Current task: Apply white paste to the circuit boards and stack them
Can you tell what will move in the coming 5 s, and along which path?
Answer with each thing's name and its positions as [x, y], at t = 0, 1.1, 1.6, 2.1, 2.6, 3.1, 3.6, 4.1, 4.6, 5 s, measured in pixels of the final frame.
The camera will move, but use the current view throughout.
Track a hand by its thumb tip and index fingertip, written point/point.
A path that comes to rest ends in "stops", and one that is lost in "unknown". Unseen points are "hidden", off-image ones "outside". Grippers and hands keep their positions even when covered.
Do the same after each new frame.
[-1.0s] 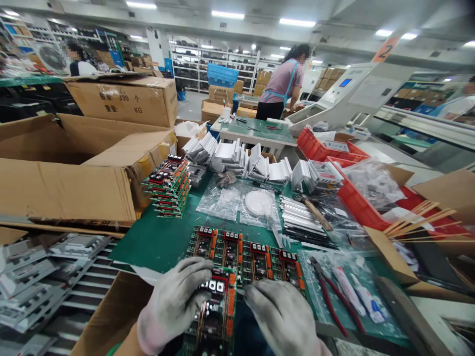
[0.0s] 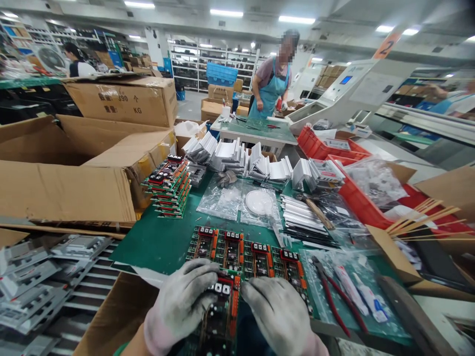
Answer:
green circuit board with orange connectors: [217, 314] [162, 255] [170, 243] stops
green circuit board with orange connectors: [203, 247] [203, 247] [208, 260] [216, 276] [220, 280] [194, 243] [197, 236] stops
left hand: [213, 292]/[218, 282] [175, 244]/[178, 233] [194, 285]/[197, 277] [198, 313]/[209, 294] [201, 315]/[213, 297] [189, 262]/[191, 255] [226, 272]/[232, 266] [259, 285]/[265, 280] [263, 282]/[265, 282] [264, 284]/[263, 282]
right hand: [253, 293]/[241, 287] [263, 275]/[252, 265] [250, 254]/[245, 250] [259, 258]/[247, 252] [256, 259]/[247, 255] [278, 268]/[272, 261] [307, 288]/[299, 276] [330, 286]/[318, 279] [286, 249]/[280, 249] [283, 250]/[277, 249]

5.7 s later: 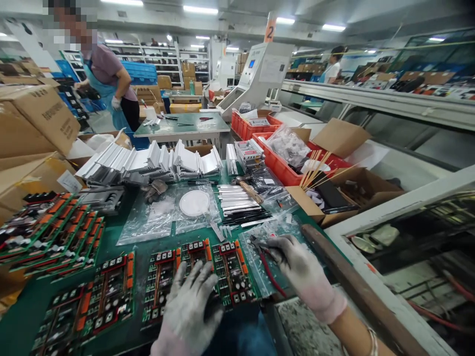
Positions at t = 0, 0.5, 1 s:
left hand: [214, 298]/[218, 282] [228, 297]/[238, 293] [228, 296]/[237, 293]
right hand: [272, 248]/[264, 246] [260, 248]/[252, 246] [252, 247]/[244, 247]

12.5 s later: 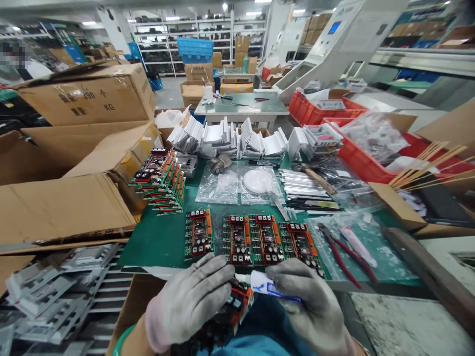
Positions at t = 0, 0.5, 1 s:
green circuit board with orange connectors: [221, 312] [222, 312] [229, 286]
white and blue paste tube: [272, 287] [270, 289] [297, 246]
left hand: [218, 297]/[231, 291] [221, 297]/[228, 283] [225, 258]/[229, 249]
right hand: [283, 294]/[274, 286] [277, 294]/[273, 291] [303, 247]/[297, 241]

